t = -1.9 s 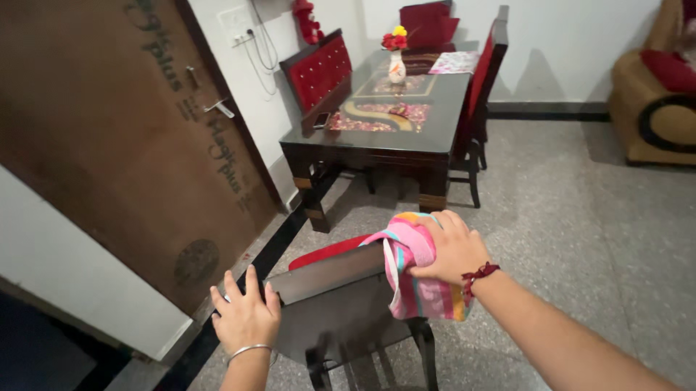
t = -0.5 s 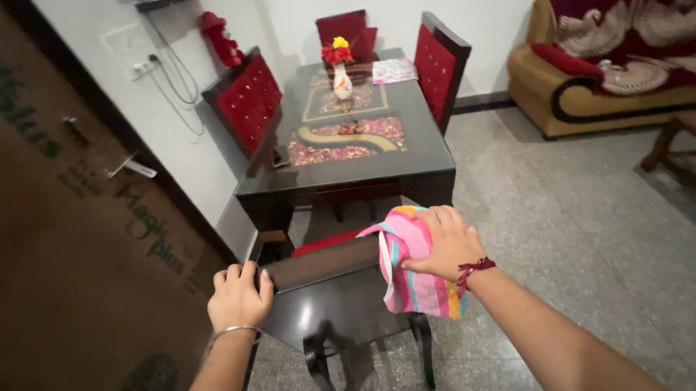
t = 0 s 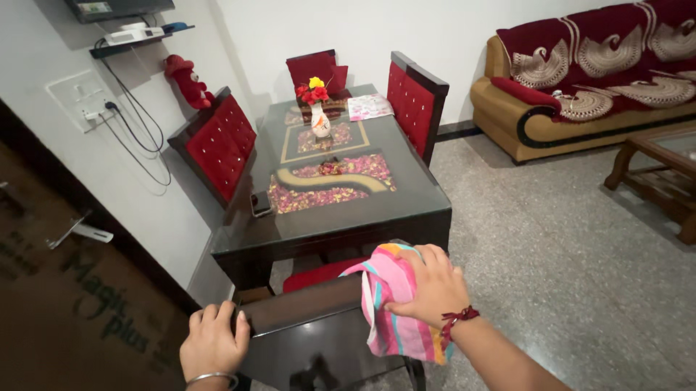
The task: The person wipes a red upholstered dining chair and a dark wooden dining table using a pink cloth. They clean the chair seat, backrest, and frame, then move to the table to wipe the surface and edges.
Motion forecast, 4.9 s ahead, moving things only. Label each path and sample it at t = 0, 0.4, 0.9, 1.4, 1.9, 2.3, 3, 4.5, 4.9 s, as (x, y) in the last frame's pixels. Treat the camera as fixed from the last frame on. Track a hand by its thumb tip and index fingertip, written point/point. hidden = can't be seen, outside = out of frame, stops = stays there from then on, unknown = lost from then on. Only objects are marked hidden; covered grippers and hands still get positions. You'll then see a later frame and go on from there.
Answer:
pink striped cloth: (398, 302) (375, 273) (365, 254) (359, 239) (363, 232) (363, 227) stops
red upholstered dark wooden dining chair: (321, 337) (309, 297) (303, 273) (293, 260) (298, 255) (302, 254) stops
left hand: (242, 315)/(232, 310) (239, 273)/(232, 268) (244, 256)/(239, 248) (247, 238)/(239, 234) (249, 233)/(243, 233) (252, 227)/(245, 227) (253, 223)/(246, 222) (260, 220)/(249, 218) (261, 225)/(251, 221)
right hand: (391, 310)/(400, 252) (368, 281)/(382, 233) (360, 260)/(373, 215) (355, 243)/(367, 205) (358, 237)/(368, 198) (357, 232)/(370, 192) (356, 229)/(368, 191) (361, 228)/(371, 190) (364, 232)/(375, 192)

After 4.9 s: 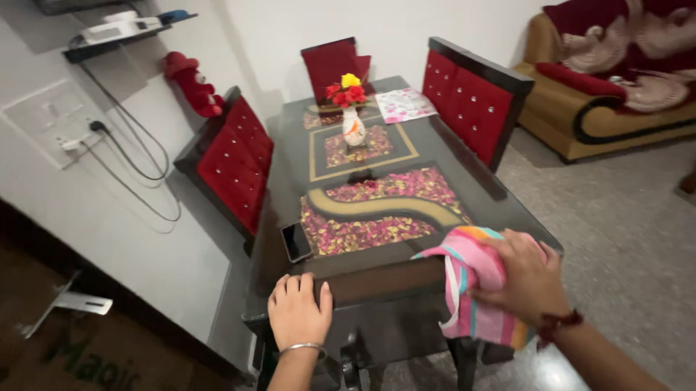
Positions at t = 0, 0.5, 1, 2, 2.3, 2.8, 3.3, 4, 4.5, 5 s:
pink striped cloth: (476, 282) (355, 274) (405, 270) (375, 260) (375, 262) (442, 262) (479, 269) (370, 272) (386, 285) (461, 280)
red upholstered dark wooden dining chair: (391, 324) (426, 292) (373, 299) (432, 268) (439, 265) (375, 278) (390, 283) (435, 287) (368, 308) (368, 325)
left hand: (325, 287)/(308, 279) (317, 297)/(309, 265) (312, 279)/(310, 272) (332, 275)/(312, 266) (327, 277)/(309, 267) (348, 277)/(326, 255) (335, 265)/(339, 252) (328, 274)/(318, 263) (312, 299)/(302, 281) (426, 311)/(394, 265)
right hand: (472, 293)/(485, 236) (340, 293)/(339, 266) (414, 305)/(420, 254) (365, 268)/(362, 260) (370, 265)/(368, 261) (448, 275)/(449, 251) (476, 290)/(480, 253) (355, 298)/(341, 276) (395, 306)/(380, 269) (459, 302)/(447, 251)

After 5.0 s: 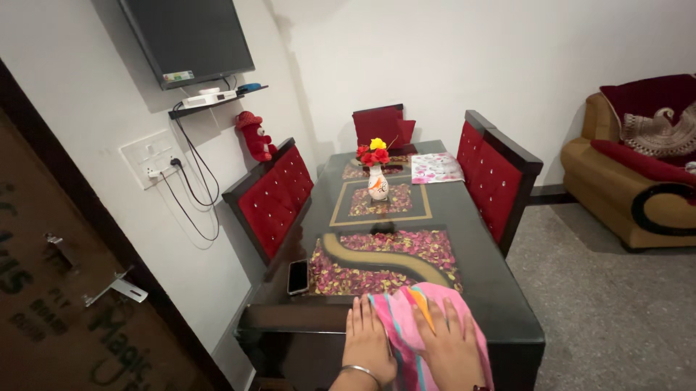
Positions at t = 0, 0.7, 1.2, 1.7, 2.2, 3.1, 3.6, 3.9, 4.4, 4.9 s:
pink striped cloth: (422, 331) (436, 310) (492, 245) (565, 189) (596, 154) (524, 148) (506, 172) (511, 168) (510, 164) (488, 158)
red upholstered dark wooden dining chair: (332, 353) (354, 345) hidden hidden hidden hidden hidden hidden outside outside
red upholstered dark wooden dining chair: (503, 190) (503, 190) (503, 190) (503, 190) (503, 190) (503, 190) (503, 190) (503, 190) (511, 171) (511, 181)
left hand: (388, 355)/(368, 306) (436, 350)/(421, 298) (481, 282)/(459, 249) (532, 204)/(517, 171) (568, 169)/(548, 148) (508, 161)/(484, 146) (469, 209)/(459, 216) (490, 188)/(484, 198) (516, 181)/(495, 177) (523, 176)/(502, 166)
right hand: (418, 353)/(413, 301) (463, 340)/(442, 306) (508, 258)/(483, 231) (589, 186)/(557, 161) (615, 144)/(583, 127) (528, 138)/(514, 130) (499, 167)/(493, 166) (506, 161)/(501, 160) (502, 154)/(500, 154) (481, 144)/(476, 145)

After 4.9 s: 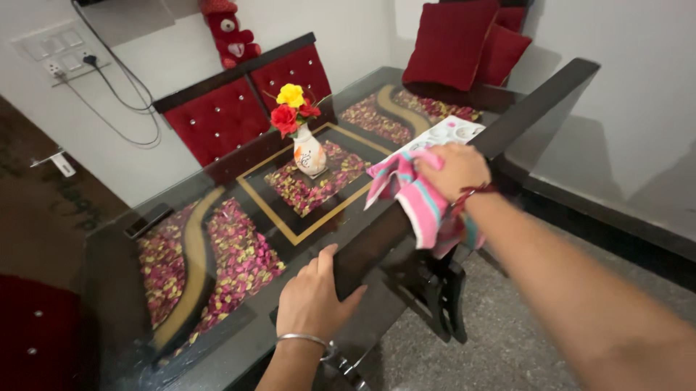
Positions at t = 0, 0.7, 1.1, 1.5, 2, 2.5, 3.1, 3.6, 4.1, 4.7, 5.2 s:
pink striped cloth: (422, 198) (438, 210) (440, 223) (443, 249) (456, 307) outside outside outside outside outside outside
red upholstered dark wooden dining chair: (397, 272) (395, 279) (391, 298) (393, 308) (377, 345) (390, 388) outside outside outside outside outside
left hand: (363, 290)/(332, 243) (359, 301)/(324, 265) (349, 317)/(308, 293) (337, 341)/(297, 306) outside/(266, 373) outside outside outside outside outside outside
right hand: (417, 163)/(428, 157) (421, 176)/(441, 164) (422, 193)/(442, 175) (427, 217)/(445, 196) (438, 273)/(461, 249) (482, 350)/(507, 318) outside/(539, 389) outside outside outside outside

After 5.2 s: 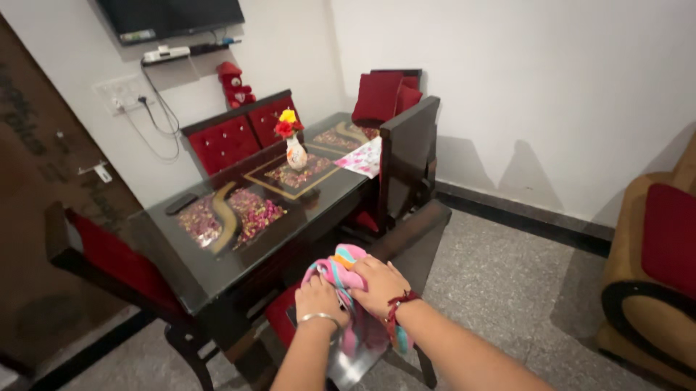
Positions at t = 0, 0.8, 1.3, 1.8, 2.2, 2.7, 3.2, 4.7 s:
pink striped cloth: (350, 293) (362, 354) outside outside outside outside outside outside
red upholstered dark wooden dining chair: (364, 310) (342, 366) outside outside outside outside outside outside
left hand: (344, 309)/(323, 278) (351, 367)/(330, 317) outside/(335, 348) outside outside outside outside outside
right hand: (352, 293)/(351, 270) (359, 332)/(365, 299) (362, 364)/(369, 330) outside/(373, 361) outside outside outside outside/(397, 389)

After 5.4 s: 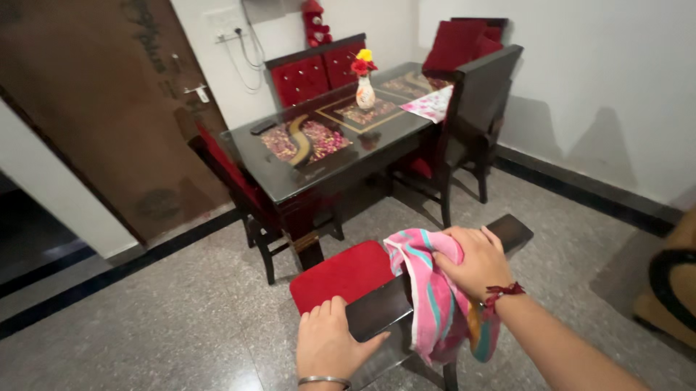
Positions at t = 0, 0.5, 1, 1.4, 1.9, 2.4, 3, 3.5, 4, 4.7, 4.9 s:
pink striped cloth: (435, 295) (407, 339) (347, 344) (364, 332) (401, 340) (378, 329) (306, 316) (271, 284) (261, 277) (273, 336) (277, 345)
red upholstered dark wooden dining chair: (386, 315) (361, 349) (324, 359) (308, 357) (316, 350) (302, 353) (260, 343) (229, 319) (192, 317) (179, 340) (181, 341)
left hand: (382, 338)/(346, 311) (336, 383)/(309, 339) (276, 364)/(258, 328) (258, 356)/(242, 320) (262, 368)/(238, 326) outside/(232, 375) (203, 384)/(191, 372) (136, 378)/(132, 363) (150, 348)/(116, 333) (134, 371)/(121, 337) (138, 362)/(127, 327)
right hand: (436, 257)/(442, 237) (405, 296)/(418, 275) (354, 304)/(369, 288) (365, 308)/(372, 281) (402, 304)/(407, 280) (387, 308)/(388, 281) (314, 296)/(314, 275) (271, 261)/(272, 245) (255, 249)/(260, 236) (284, 310)/(298, 286) (289, 320)/(305, 298)

